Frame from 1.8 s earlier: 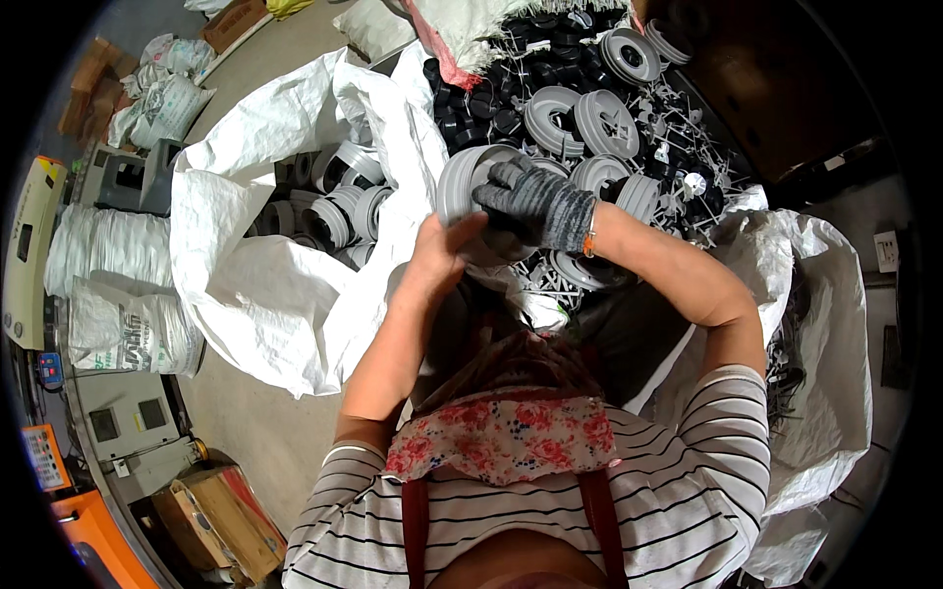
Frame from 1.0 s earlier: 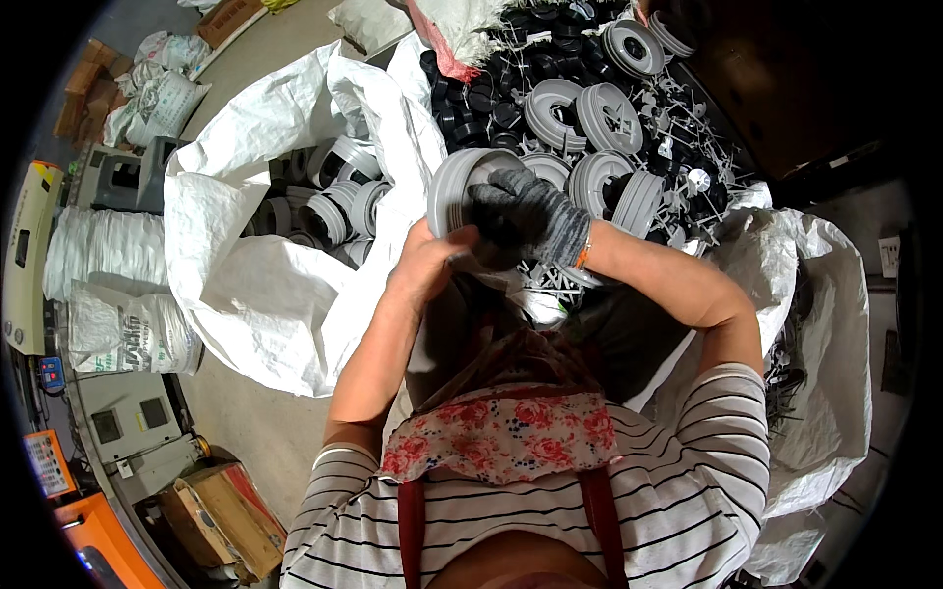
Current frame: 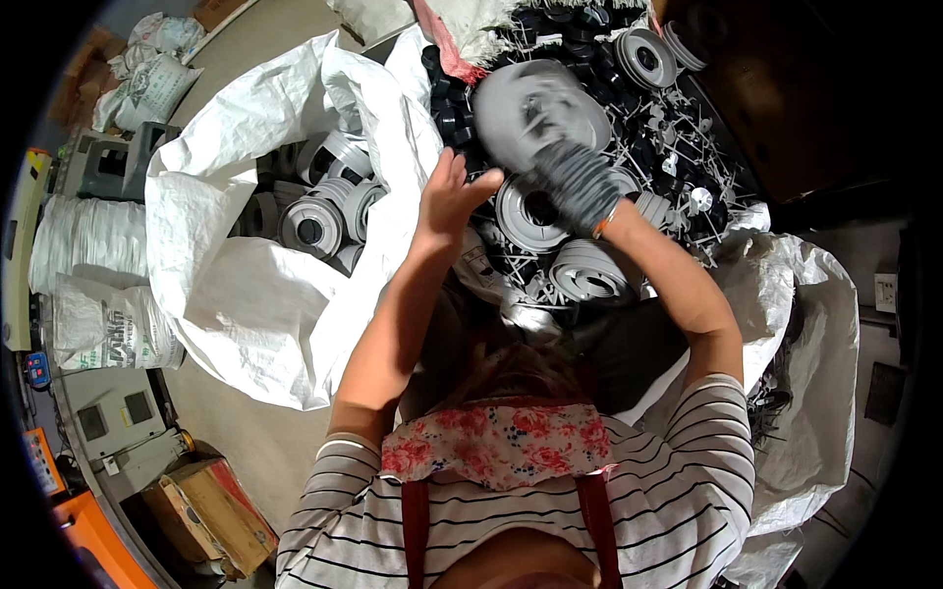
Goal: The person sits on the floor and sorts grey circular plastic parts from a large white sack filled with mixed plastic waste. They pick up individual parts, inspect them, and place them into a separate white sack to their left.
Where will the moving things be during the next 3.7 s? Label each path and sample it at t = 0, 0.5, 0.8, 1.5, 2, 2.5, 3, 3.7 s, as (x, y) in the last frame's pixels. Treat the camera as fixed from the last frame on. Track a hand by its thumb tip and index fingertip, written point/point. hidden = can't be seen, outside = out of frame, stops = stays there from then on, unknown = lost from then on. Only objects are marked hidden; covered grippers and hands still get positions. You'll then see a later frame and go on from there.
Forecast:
grey plastic wheel: (539, 115) (419, 129) (422, 133) (498, 202) (482, 191) (350, 224) stops
grey plastic wheel: (570, 124) (570, 124) (570, 124) (570, 124) (570, 124) (573, 118) (430, 158) (479, 170)
left hand: (484, 170)/(475, 153) (454, 145)/(428, 142) (452, 144)/(423, 144) (485, 227)/(497, 223) (502, 237)/(490, 218) (419, 178)/(401, 160) (457, 171)/(442, 162) (466, 178)/(479, 177)
right hand: (539, 172)/(547, 168) (479, 133)/(479, 123) (477, 131)/(486, 124) (519, 235)/(503, 177) (492, 212)/(498, 206) (552, 141)/(560, 134) (486, 124)/(482, 113) (491, 191)/(493, 164)

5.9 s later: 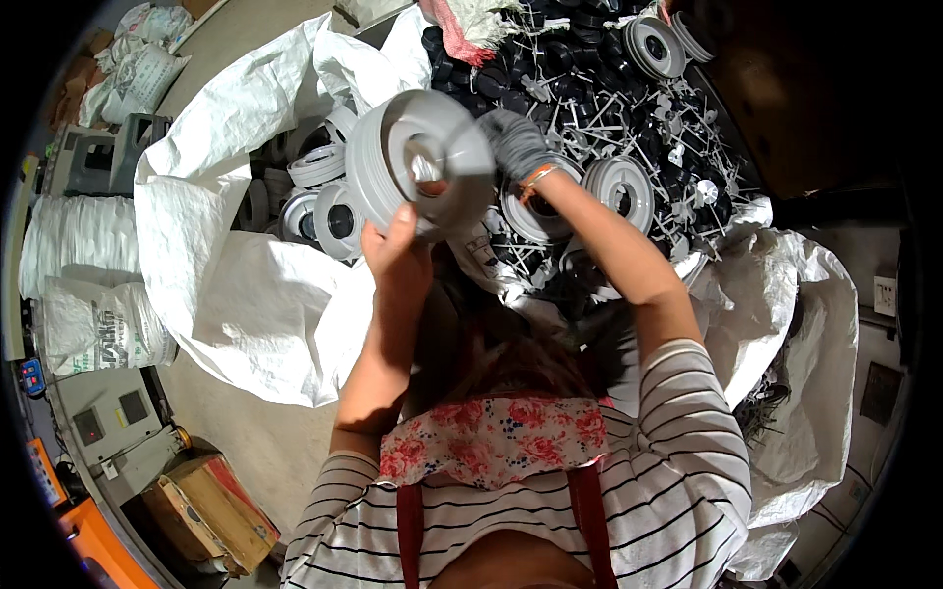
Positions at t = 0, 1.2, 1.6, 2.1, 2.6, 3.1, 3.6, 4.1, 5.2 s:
grey plastic wheel: (420, 163) (501, 230) (507, 254) (488, 223) (484, 213) (478, 212) (318, 214) stops
grey plastic wheel: (617, 196) (617, 196) (617, 196) (617, 196) (617, 196) (617, 196) (589, 162) (515, 186) (505, 228)
black plastic cap: hidden (518, 257) (522, 270) (516, 232) (510, 221) (529, 238) hidden hidden hidden
left hand: (404, 207)/(418, 176) (481, 238)/(497, 241) (503, 245)/(511, 245) (492, 239)/(494, 234) (517, 268)/(509, 238) (525, 292)/(499, 242) (513, 252)/(543, 186) (533, 195)/(511, 179) (499, 254)/(501, 237)
right hand: (477, 134)/(481, 126) (512, 264)/(511, 242) (515, 279)/(501, 264) (506, 259)/(497, 222) (525, 265)/(531, 256) (515, 259)/(513, 230) (567, 224)/(574, 189) (669, 165)/(673, 156) (520, 255)/(516, 214)

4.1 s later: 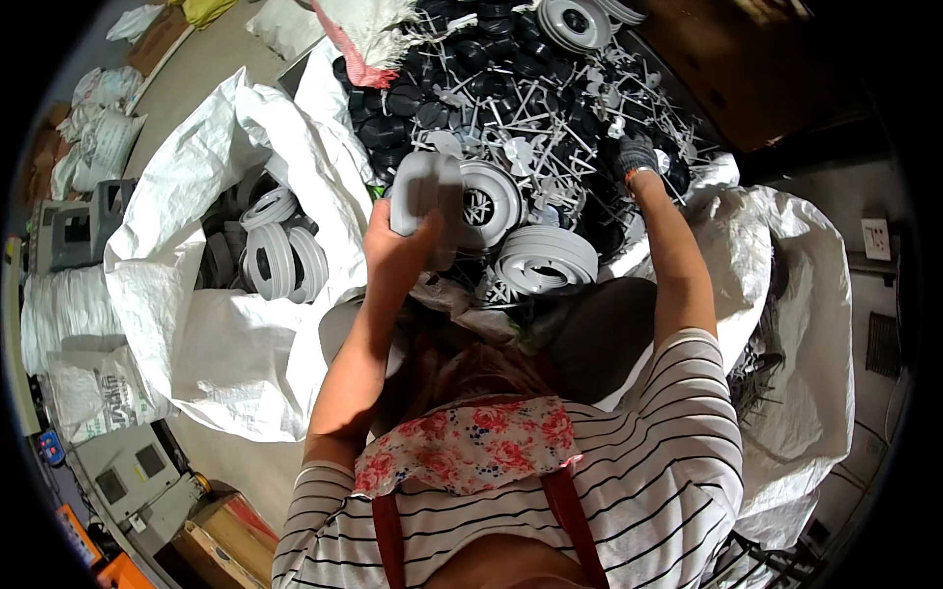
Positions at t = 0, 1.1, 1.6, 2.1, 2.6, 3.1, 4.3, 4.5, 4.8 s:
grey plastic wheel: (426, 206) (428, 251) (400, 224) (223, 248) (223, 248) (223, 248) hidden hidden hidden
grey plastic wheel: (482, 205) (482, 205) (482, 205) (469, 202) (462, 197) (424, 214) (238, 216) (230, 231) (230, 231)
grey plastic wheel: (547, 261) (547, 261) (547, 261) (547, 261) (547, 261) (547, 261) (548, 248) (541, 254) (488, 239)
black plastic cap: hidden (449, 231) (446, 242) (223, 246) (223, 246) (223, 246) hidden hidden hidden
black plastic cap: hidden hidden hidden hidden hidden (436, 227) (222, 258) hidden hidden
left hand: (434, 215)/(415, 203) (404, 285)/(409, 265) (398, 319)/(336, 256) (481, 238)/(482, 217) (488, 231)/(472, 203) (405, 262)/(423, 253) (339, 249)/(254, 217) (448, 302)/(433, 236) (476, 289)/(486, 248)
right hand: (607, 140)/(611, 129) (423, 281)/(417, 239) (408, 287)/(401, 278) (541, 92)/(548, 80) (541, 107)/(550, 93) (436, 261)/(438, 204) (547, 247)/(553, 194) (556, 238)/(568, 217) (506, 166)/(516, 154)

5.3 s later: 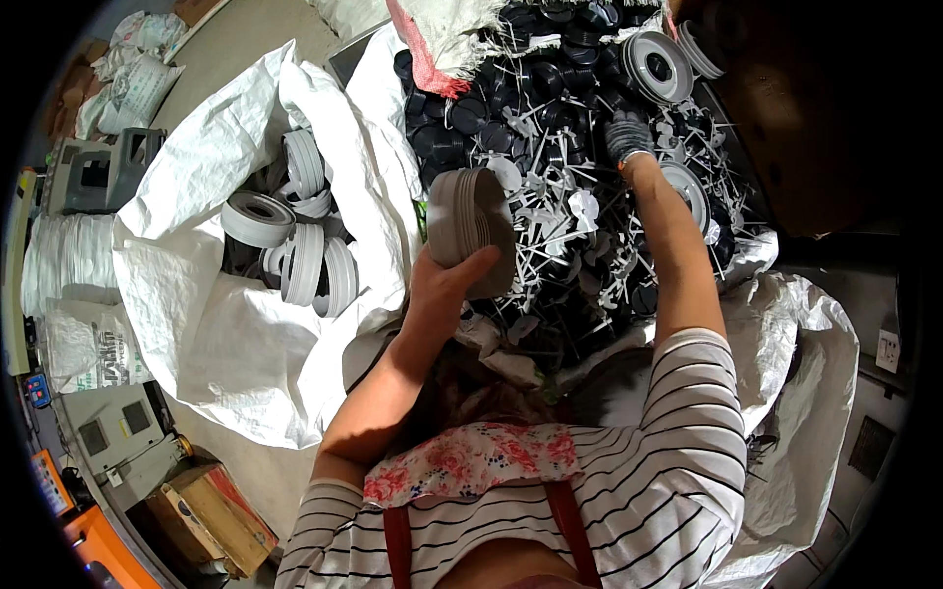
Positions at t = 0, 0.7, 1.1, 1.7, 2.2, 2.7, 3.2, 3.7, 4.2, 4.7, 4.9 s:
grey plastic wheel: (471, 233) (491, 267) (506, 297) (471, 245) (295, 189) stops
grey plastic wheel: (678, 199) (678, 199) (678, 199) (678, 199) (672, 200) (526, 246) (482, 216) (526, 244) (497, 278) (472, 258) (459, 245)
grey plastic wheel: (657, 68) (657, 68) (657, 68) (657, 68) (657, 68) (657, 68) (644, 78) (602, 178) stops
black plastic cap: hidden (509, 296) (512, 336) (502, 285) hidden hidden hidden hidden hidden hidden hidden
black plastic cap: hidden hidden hidden hidden hidden hidden hidden (544, 254) (513, 336) (502, 309) (490, 302)
left hand: (485, 251)/(482, 236) (474, 316)/(485, 295) (483, 349)/(499, 337) (494, 341)/(486, 315) (427, 280)/(354, 216) (519, 299)/(509, 248) (504, 251)/(475, 224) (503, 283)/(517, 266) (480, 348)/(489, 339) (491, 356)/(480, 326) (482, 359)/(449, 309)
right hand: (603, 129)/(604, 116) (504, 320)/(498, 262) (510, 366)/(500, 333) (499, 327)/(500, 281) (636, 201)/(656, 191) (569, 185)/(566, 154) (600, 106)/(606, 96) (563, 246)/(566, 226) (517, 367)/(508, 318) (498, 327)/(512, 308) (492, 308)/(497, 322)

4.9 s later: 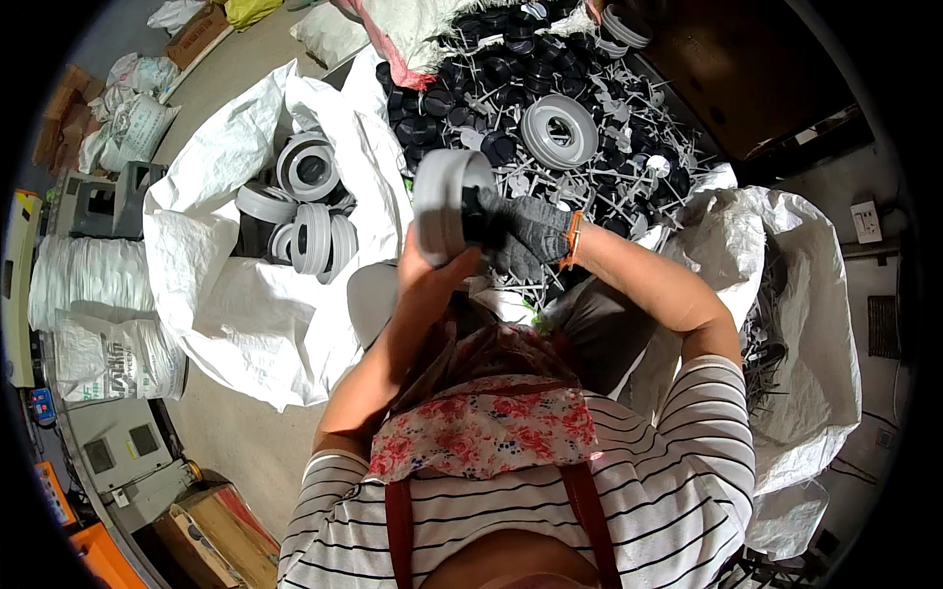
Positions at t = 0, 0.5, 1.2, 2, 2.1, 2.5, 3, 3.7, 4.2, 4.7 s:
grey plastic wheel: (452, 206) (269, 198) (269, 198) (269, 198) (269, 198) (269, 198) (269, 198) hidden hidden hidden
grey plastic wheel: (558, 133) (548, 124) (456, 189) (468, 199) (466, 205) (444, 204) (276, 220) stops
grey plastic wheel: hidden hidden hidden hidden hidden hidden hidden (662, 75) (526, 248) (526, 248)
grey plastic wheel: (625, 27) (625, 27) (625, 27) (625, 27) (625, 27) (625, 27) (625, 27) (625, 59) (511, 157) (439, 144)
black plastic cap: hidden hidden (468, 160) (485, 208) (486, 209) (481, 208) hidden hidden hidden hidden
left hand: (471, 245)/(442, 214) (439, 188)/(419, 168) (447, 184)/(455, 183) (470, 238)/(474, 232) (471, 237)/(471, 229) (475, 256)/(448, 215) (459, 182)/(443, 142) (495, 198)/(480, 163) (520, 167)/(512, 168) (457, 152)/(449, 148)
right hand: (477, 213)/(485, 236) (529, 169)/(533, 162) (474, 177)/(486, 144) (478, 213)/(495, 216) (489, 243)/(499, 212) (497, 185)/(474, 203) (629, 73)/(628, 57) (629, 85)/(628, 85) (543, 214)/(539, 203) (537, 76)/(545, 69)

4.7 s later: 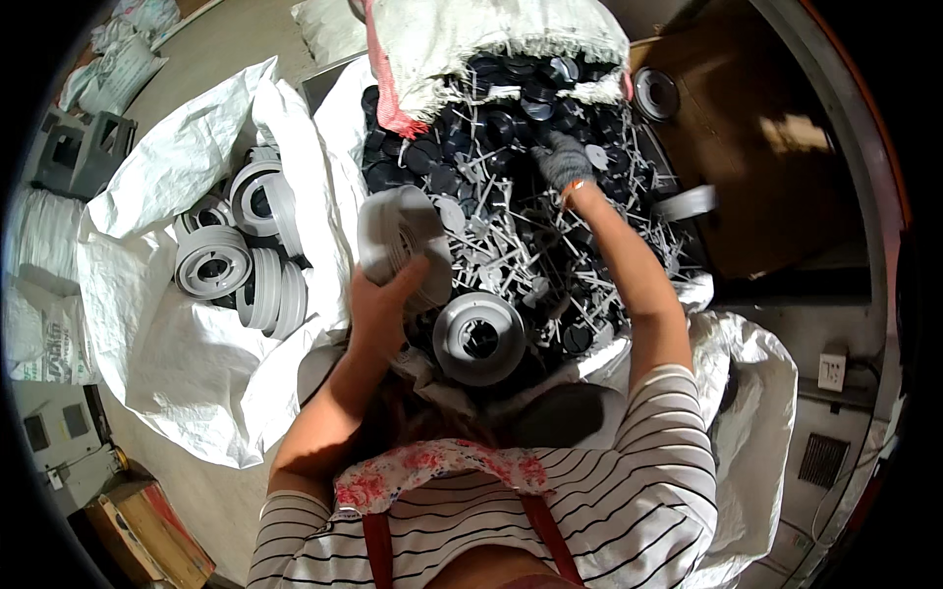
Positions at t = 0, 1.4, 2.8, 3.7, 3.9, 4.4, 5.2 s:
grey plastic wheel: (479, 337) (479, 337) (425, 291) (439, 313) (432, 304) (237, 244) (290, 219)
grey plastic wheel: (404, 244) (417, 309) (262, 222) (262, 222) (262, 222) hidden hidden
grey plastic wheel: (685, 203) (685, 203) (685, 203) (685, 203) (685, 203) (685, 203) (641, 172)
black plastic cap: hidden hidden (496, 211) (444, 331) (447, 317) hidden hidden
left hand: (423, 267)/(415, 249) (389, 335)/(402, 333) (403, 295)/(416, 293) (408, 334)/(424, 315) (427, 348)/(426, 334) (286, 277)/(193, 252) (447, 315)/(440, 272)
right hand: (535, 148)/(546, 139) (429, 347)/(417, 293) (487, 226)/(507, 189) (450, 362)/(429, 310) (440, 324)/(462, 345) (500, 249)/(510, 231) (612, 148)/(622, 140)

